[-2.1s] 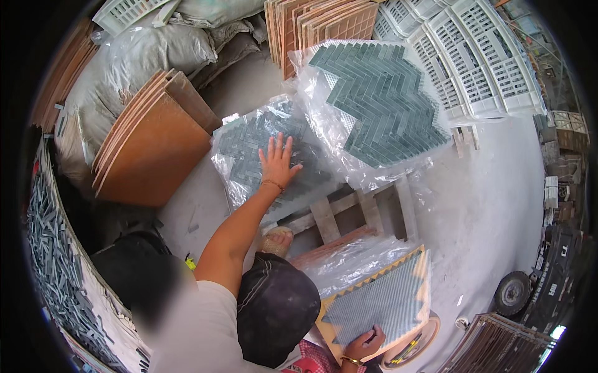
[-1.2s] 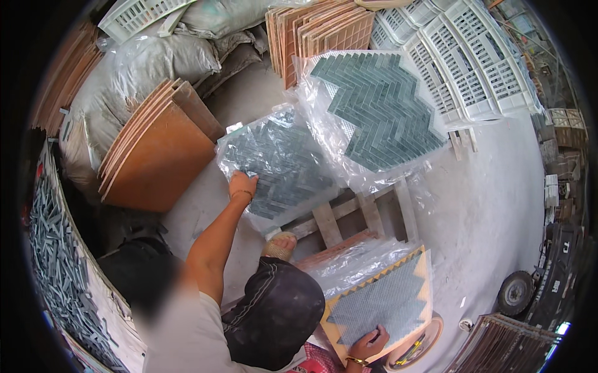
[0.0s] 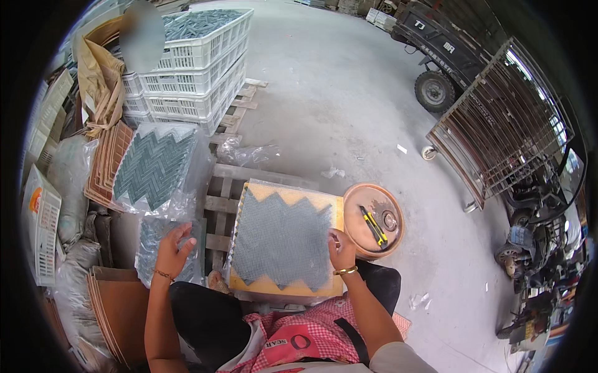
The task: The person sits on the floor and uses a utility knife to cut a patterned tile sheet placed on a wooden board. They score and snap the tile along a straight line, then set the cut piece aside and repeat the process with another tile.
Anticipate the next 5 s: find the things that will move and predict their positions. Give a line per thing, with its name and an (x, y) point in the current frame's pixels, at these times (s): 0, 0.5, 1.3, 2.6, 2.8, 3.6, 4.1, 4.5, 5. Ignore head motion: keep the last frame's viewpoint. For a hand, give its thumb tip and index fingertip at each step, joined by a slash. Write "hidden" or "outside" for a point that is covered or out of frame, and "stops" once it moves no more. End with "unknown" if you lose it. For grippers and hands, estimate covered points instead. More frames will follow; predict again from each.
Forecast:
yellow and black utility knife: (373, 226) (367, 213) (250, 258) (256, 258) (255, 260) (249, 263) (256, 271) (262, 277) (311, 196)
mesh-backed gray herringbone tile sheet: (281, 239) (284, 233) (279, 223) (279, 222) (279, 223) (278, 225) (279, 227) (281, 227) (275, 228)
left hand: (194, 242)/(189, 225) (258, 242)/(252, 233) (235, 261)/(232, 260) (242, 256)/(238, 257) (242, 256)/(238, 258) (238, 254)/(237, 256) (239, 254)/(237, 256) (227, 254)/(226, 255) (273, 285)/(268, 289)
right hand: (331, 238)/(331, 231) (366, 229)/(377, 220) (262, 268)/(253, 250) (265, 265)/(261, 251) (265, 266)/(261, 253) (262, 270)/(255, 255) (268, 280)/(263, 264) (273, 285)/(269, 268) (316, 206)/(325, 202)

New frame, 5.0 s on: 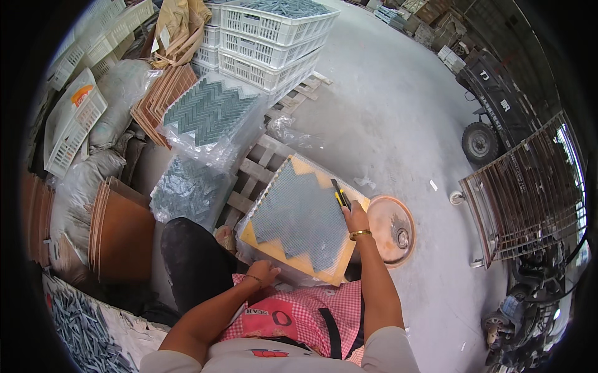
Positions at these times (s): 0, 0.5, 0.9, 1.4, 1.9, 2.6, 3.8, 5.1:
yellow and black utility knife: (341, 197) (341, 216) (347, 240) (299, 188) (303, 198) (303, 205) (295, 213) (287, 221)
mesh-backed gray herringbone tile sheet: (297, 216) (300, 224) (315, 216) (313, 218) (313, 219) (312, 217) (313, 214) (308, 212)
left hand: (277, 266)/(270, 270) (271, 233)/(262, 237) (281, 193)/(278, 187) (289, 193)/(284, 193) (285, 191)/(285, 192) (287, 194)/(287, 194) (284, 193)/(281, 192) (271, 228)/(265, 227)
right hand: (343, 208)/(352, 207) (342, 227)/(351, 224) (345, 253)/(353, 246) (309, 197)/(299, 184) (314, 205)/(304, 192) (309, 213)/(306, 199) (297, 217)/(299, 204) (297, 230)/(289, 212)

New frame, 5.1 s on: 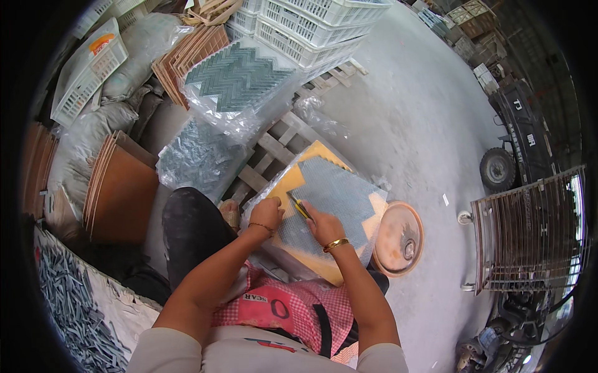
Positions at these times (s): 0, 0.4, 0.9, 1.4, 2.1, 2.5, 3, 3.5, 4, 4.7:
yellow and black utility knife: (302, 210) (298, 209) (305, 224) (307, 226) (294, 237) (287, 236) (315, 254) (283, 231) (287, 244) (334, 262)
left hand: (283, 213)/(277, 211) (285, 205)/(283, 207) (286, 206)/(285, 207) (289, 211)/(287, 210) (289, 209)/(286, 206) (288, 207)/(286, 206) (253, 231)/(252, 229) (273, 236)/(265, 235) (273, 235)/(270, 234) (274, 241)/(271, 241)
right hand: (310, 221)/(306, 201) (313, 224)/(302, 206) (315, 234)/(309, 216) (312, 235)/(312, 219) (295, 245)/(299, 229) (288, 241)/(292, 225) (313, 258)/(317, 240) (291, 243)/(287, 225) (298, 256)/(291, 238) (336, 274)/(345, 257)

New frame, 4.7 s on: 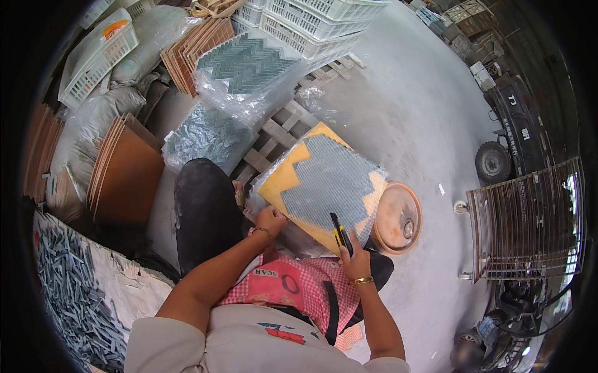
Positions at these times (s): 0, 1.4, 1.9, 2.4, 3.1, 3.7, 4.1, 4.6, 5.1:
yellow and black utility knife: (341, 235) (342, 181) (309, 159) (315, 165) (312, 165) (310, 165) (312, 168) (308, 164) (316, 172)
left hand: (283, 217)/(280, 218) (297, 154)/(296, 152) (301, 154)/(297, 154) (300, 154)/(298, 153) (298, 153)/(297, 152) (297, 153)/(295, 152) (297, 155)/(295, 154) (295, 155)/(293, 153) (296, 160)/(296, 160)
right hand: (343, 247)/(351, 230) (342, 194)/(348, 179) (316, 168)/(313, 153) (322, 173)/(317, 157) (317, 171)/(315, 158) (316, 173)/(311, 157) (316, 175)/(312, 160) (321, 176)/(311, 161) (319, 179)/(316, 164)

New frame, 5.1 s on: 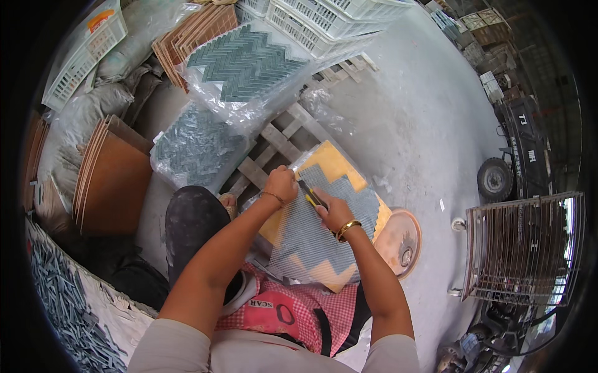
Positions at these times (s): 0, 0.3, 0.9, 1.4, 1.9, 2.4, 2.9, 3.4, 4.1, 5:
yellow and black utility knife: (313, 198) (304, 194) (303, 195) (302, 193) (310, 203) (303, 203) (301, 209) (301, 204) (303, 209) (298, 208)
left hand: (291, 181)/(291, 180) (290, 180)/(288, 179) (287, 182)/(285, 181) (288, 189)/(285, 187) (286, 187)/(283, 185) (285, 187)/(282, 184) (283, 185)/(282, 182) (284, 200)/(283, 195) (284, 198)/(281, 196) (282, 197)/(279, 193)
right hand: (316, 207)/(313, 188) (309, 204)/(308, 185) (310, 207)/(308, 186) (318, 207)/(305, 189) (318, 214)/(311, 195) (309, 214)/(306, 194) (308, 216)/(309, 196) (311, 216)/(304, 196) (313, 222)/(306, 201) (303, 220)/(303, 200)

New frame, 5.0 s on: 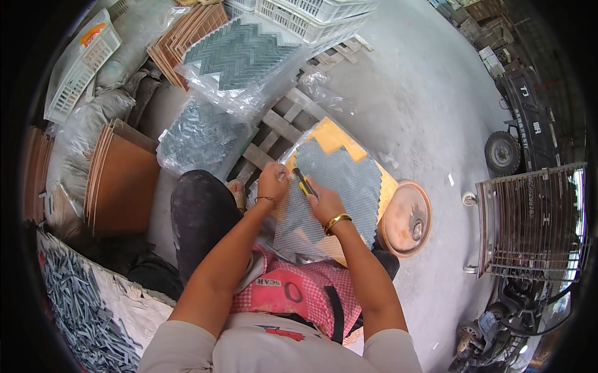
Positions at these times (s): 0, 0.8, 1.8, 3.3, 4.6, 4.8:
yellow and black utility knife: (304, 185) (302, 188) (301, 190) (298, 189) (299, 204) (295, 206)
left hand: (287, 176)/(284, 173) (285, 175)/(279, 174) (283, 182)/(282, 175) stops
right hand: (310, 196)/(308, 177) (317, 198)/(304, 184) (310, 202)/(306, 182) (312, 201)/(300, 186) (305, 214)/(302, 197) (301, 216)/(298, 198)

